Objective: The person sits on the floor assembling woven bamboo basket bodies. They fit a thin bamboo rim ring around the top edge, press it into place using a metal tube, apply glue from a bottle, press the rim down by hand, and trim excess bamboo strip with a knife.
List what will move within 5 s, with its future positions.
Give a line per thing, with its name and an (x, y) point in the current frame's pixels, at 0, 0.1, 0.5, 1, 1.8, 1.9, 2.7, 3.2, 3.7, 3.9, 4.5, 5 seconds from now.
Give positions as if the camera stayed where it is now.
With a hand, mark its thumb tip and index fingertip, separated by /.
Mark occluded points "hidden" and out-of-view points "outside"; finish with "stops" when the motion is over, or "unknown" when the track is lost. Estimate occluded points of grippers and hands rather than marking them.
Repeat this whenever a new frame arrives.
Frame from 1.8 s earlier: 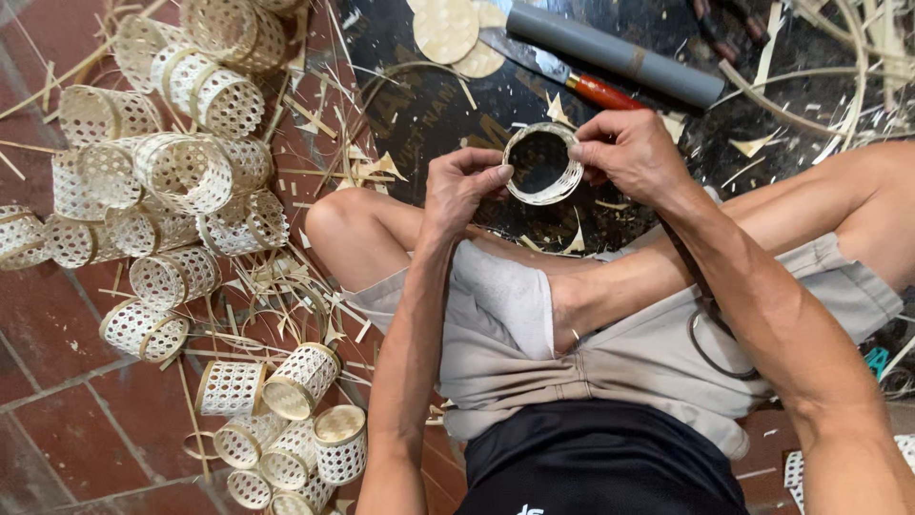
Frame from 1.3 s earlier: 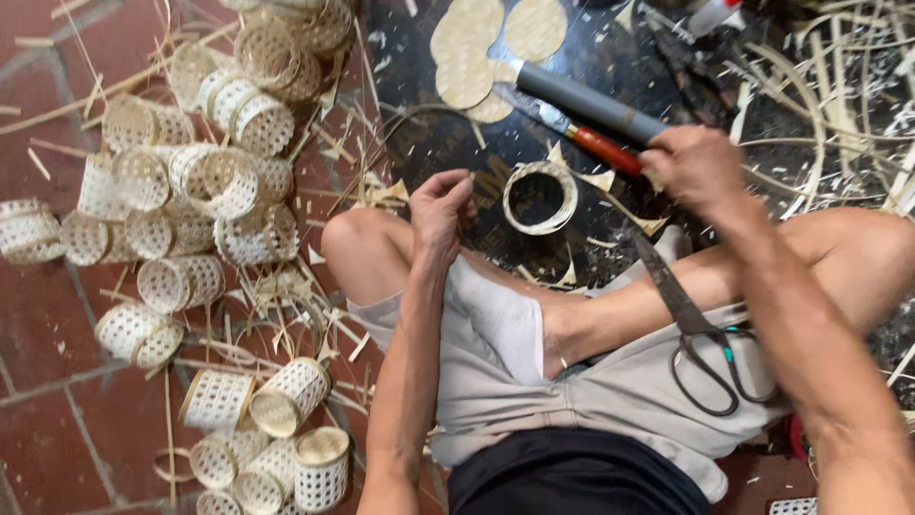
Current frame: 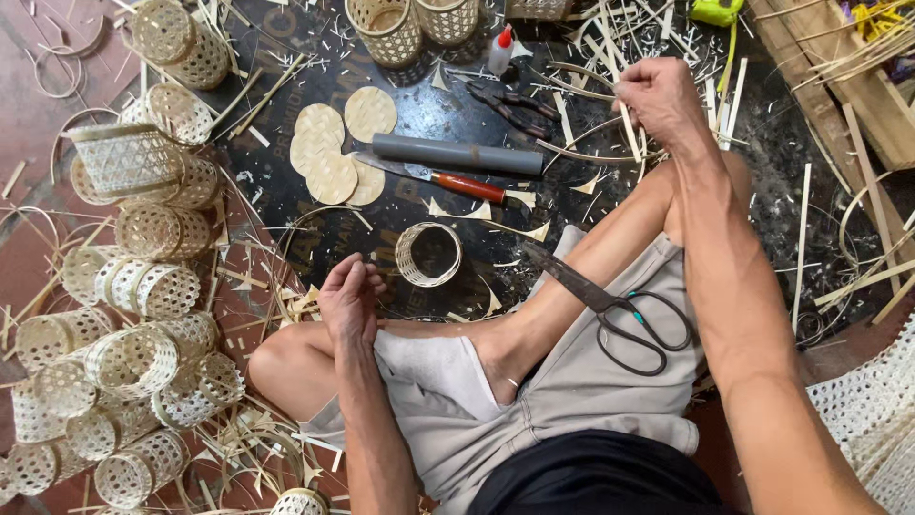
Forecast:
thin bamboo rim strip: (593, 83) (588, 84) (480, 263) (485, 265) (496, 275) (466, 276) (428, 244) (455, 314) stops
left hand: (357, 265)/(358, 257) (355, 262)/(355, 254) (393, 231)/(405, 209) (390, 254)/(397, 243) (374, 339)/(380, 330) (422, 375)/(421, 357) (438, 327)/(438, 304) (431, 306)/(430, 280) (435, 304)/(433, 286) (433, 310)/(435, 285) (434, 307)/(436, 287) (431, 300)/(433, 279)
right hand: (616, 86)/(613, 87) (602, 94)/(598, 94) (519, 256)/(513, 268) (582, 220)/(558, 232) (614, 218)/(587, 216) (576, 261)/(550, 253) (499, 290)/(473, 284) (478, 276)/(461, 269) (459, 274)/(448, 263) (448, 273)/(450, 267) (461, 266)/(460, 266) (461, 275)/(464, 267)

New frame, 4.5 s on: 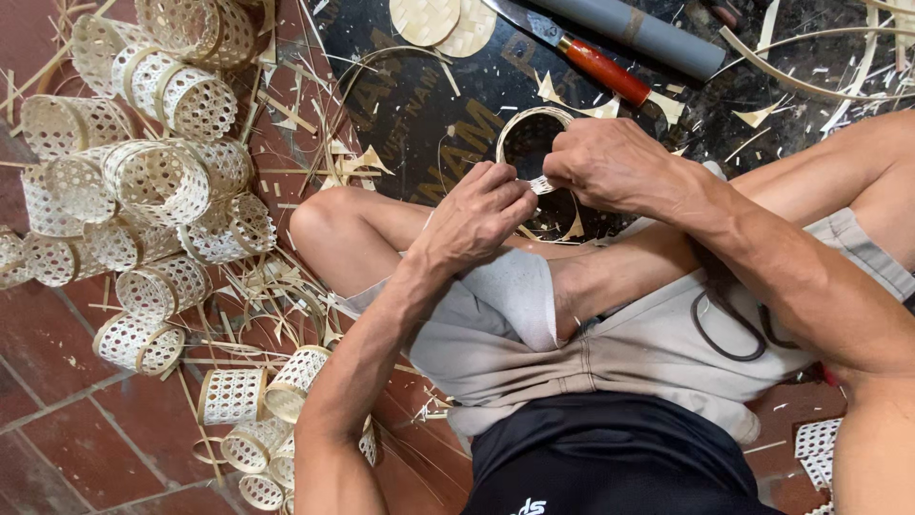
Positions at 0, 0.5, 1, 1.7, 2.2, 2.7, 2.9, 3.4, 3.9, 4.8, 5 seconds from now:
woven bamboo basket body: (538, 149) (536, 152) (541, 147) (527, 160) (487, 257) (500, 228) (531, 150) (549, 160) (546, 160) (516, 124) (516, 124)
thin bamboo rim strip: (540, 239) (539, 238) (546, 239) (541, 236) (488, 214) (497, 177) (539, 243) (551, 246) (555, 126) (423, 189) (374, 176)
dark metal cutting pliers: (715, 10) (715, 10) (715, 10) (715, 10) (715, 10) (715, 10) (715, 10) (715, 10) (715, 10) (715, 10) outside
left hand: (518, 219)/(530, 197) (517, 211)/(530, 187) (538, 191)/(542, 166) (514, 221)/(532, 188) (491, 319)/(492, 288) (492, 299)/(500, 273) (514, 216)/(525, 195) (520, 230)/(536, 209) (529, 237)/(543, 218) (330, 274)/(351, 221) (404, 242)/(400, 223)
right hand: (564, 178)/(562, 177) (564, 191)/(573, 183) (572, 188)/(575, 180) (564, 199)/(569, 189) (541, 290)/(531, 275) (551, 267)/(529, 252) (552, 191)/(551, 186) (582, 192)/(581, 178) (567, 178)/(573, 109) (580, 150)/(561, 141) outside

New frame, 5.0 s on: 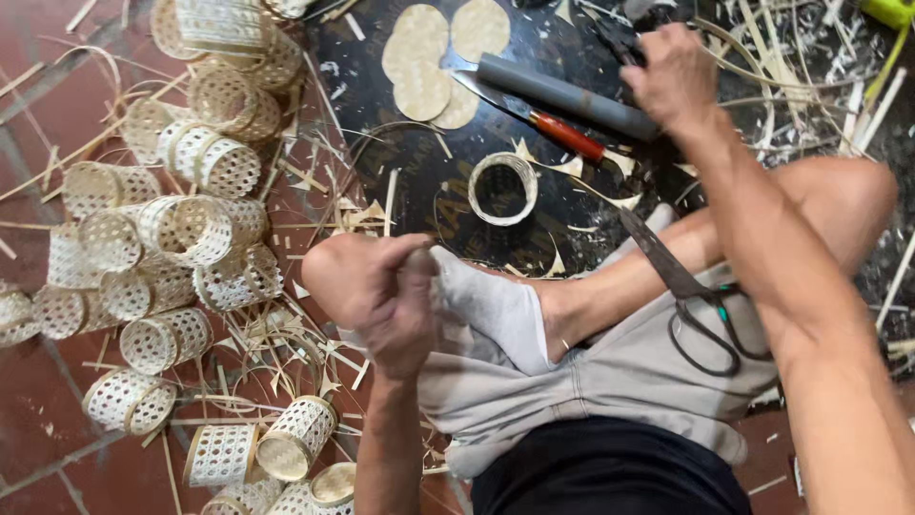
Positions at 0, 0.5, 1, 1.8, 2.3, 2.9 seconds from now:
thin bamboo rim strip: (390, 207) (400, 268) (393, 285) (395, 294) (399, 296) (403, 318)
dark metal cutting pliers: (623, 43) (583, 147) (466, 288) (458, 311) (482, 322) (522, 291)
left hand: (413, 261)/(410, 245) (450, 283)/(455, 270) (458, 289)/(462, 282) (459, 316)/(456, 314) (467, 320)/(462, 321) (305, 275)/(322, 250)
right hand: (619, 71)/(633, 48) (620, 151)/(622, 152) (551, 295)/(540, 284) (540, 330)/(533, 319) (555, 342)/(554, 328) (585, 293)/(583, 289)

